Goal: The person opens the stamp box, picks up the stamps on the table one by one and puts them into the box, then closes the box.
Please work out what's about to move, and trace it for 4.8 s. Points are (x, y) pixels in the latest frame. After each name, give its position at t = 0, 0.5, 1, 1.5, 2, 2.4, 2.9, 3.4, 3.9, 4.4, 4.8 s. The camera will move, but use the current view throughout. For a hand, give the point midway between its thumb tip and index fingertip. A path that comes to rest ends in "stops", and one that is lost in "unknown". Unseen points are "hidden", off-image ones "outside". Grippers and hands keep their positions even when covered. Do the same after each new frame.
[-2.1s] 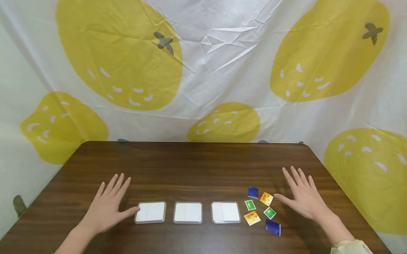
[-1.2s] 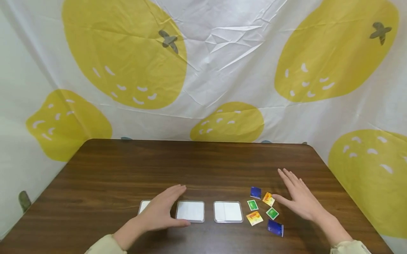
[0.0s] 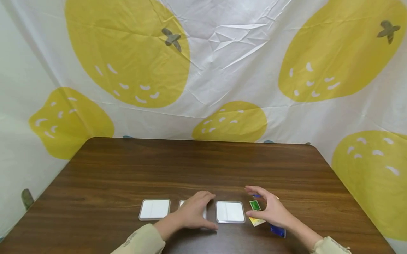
clear plastic box lid: (230, 212) (230, 212) (230, 211) (230, 210) (230, 197) (230, 187) stops
left hand: (218, 206) (219, 206) (220, 207) (220, 206) (218, 208) (219, 209) (220, 208) (220, 207) (202, 204) (189, 206) (186, 206)
right hand: (246, 195) (238, 202) (236, 207) (236, 207) (237, 195) (236, 185) (235, 184) (235, 183) (233, 187) (213, 201) (205, 206)

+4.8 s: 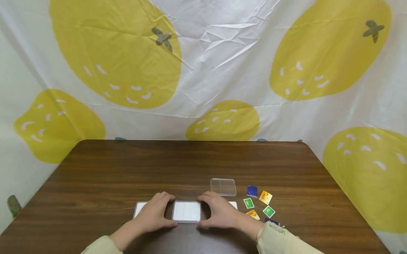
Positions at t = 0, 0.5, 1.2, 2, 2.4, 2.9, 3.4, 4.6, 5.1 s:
clear plastic box lid: (186, 211) (187, 212) (188, 210) (189, 187) stops
left hand: (181, 206) (180, 208) (181, 208) (181, 208) (181, 208) (181, 208) (180, 208) (146, 208) (147, 208)
right hand: (200, 206) (199, 207) (201, 206) (200, 184) (200, 183) (200, 182) (196, 186) (168, 202) (166, 207)

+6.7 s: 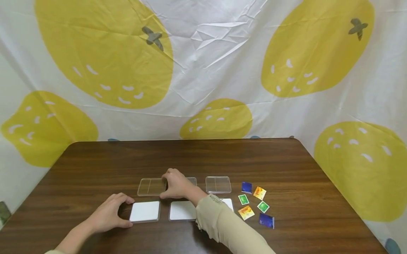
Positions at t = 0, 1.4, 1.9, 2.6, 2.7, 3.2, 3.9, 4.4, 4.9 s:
right hand: (167, 184) (174, 181) (200, 191) (230, 197) (231, 198) (245, 192) (262, 188) stops

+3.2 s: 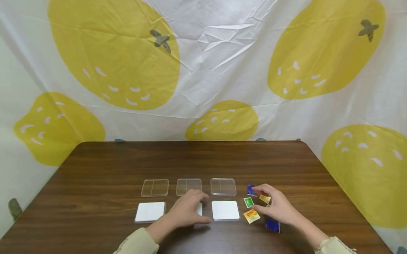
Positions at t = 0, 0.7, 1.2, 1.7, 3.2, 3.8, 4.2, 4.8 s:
orange and yellow stamp: (265, 198) (265, 196) (266, 196) (266, 197) (231, 209) stops
right hand: (251, 194) (267, 191) (268, 192) (269, 190) (235, 199) (235, 199) (235, 199) (239, 195)

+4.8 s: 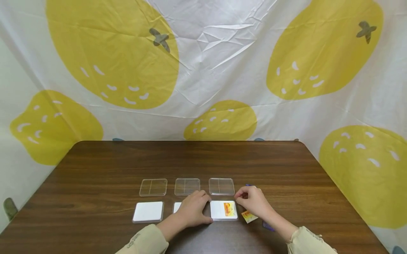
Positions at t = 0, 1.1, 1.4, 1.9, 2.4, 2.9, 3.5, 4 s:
orange and yellow stamp: (249, 216) (249, 215) (249, 216) (250, 216) (250, 215) (249, 217) (247, 209) (232, 206)
right hand: (237, 195) (249, 210) (248, 210) (250, 210) (251, 210) (252, 207) (251, 201) (238, 198)

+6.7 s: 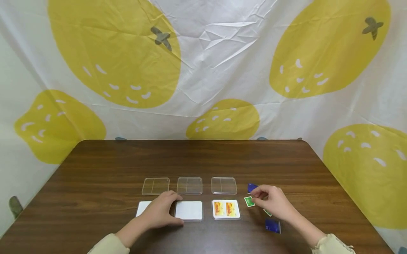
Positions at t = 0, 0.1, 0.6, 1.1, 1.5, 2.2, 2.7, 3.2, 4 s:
green stamp with white border: (269, 211) (269, 211) (270, 210) (269, 209) (268, 207) (272, 207) (272, 207) (268, 205) (210, 203)
right hand: (252, 194) (257, 194) (268, 204) (268, 205) (267, 204) (270, 203) (270, 201) (269, 197) (215, 194)

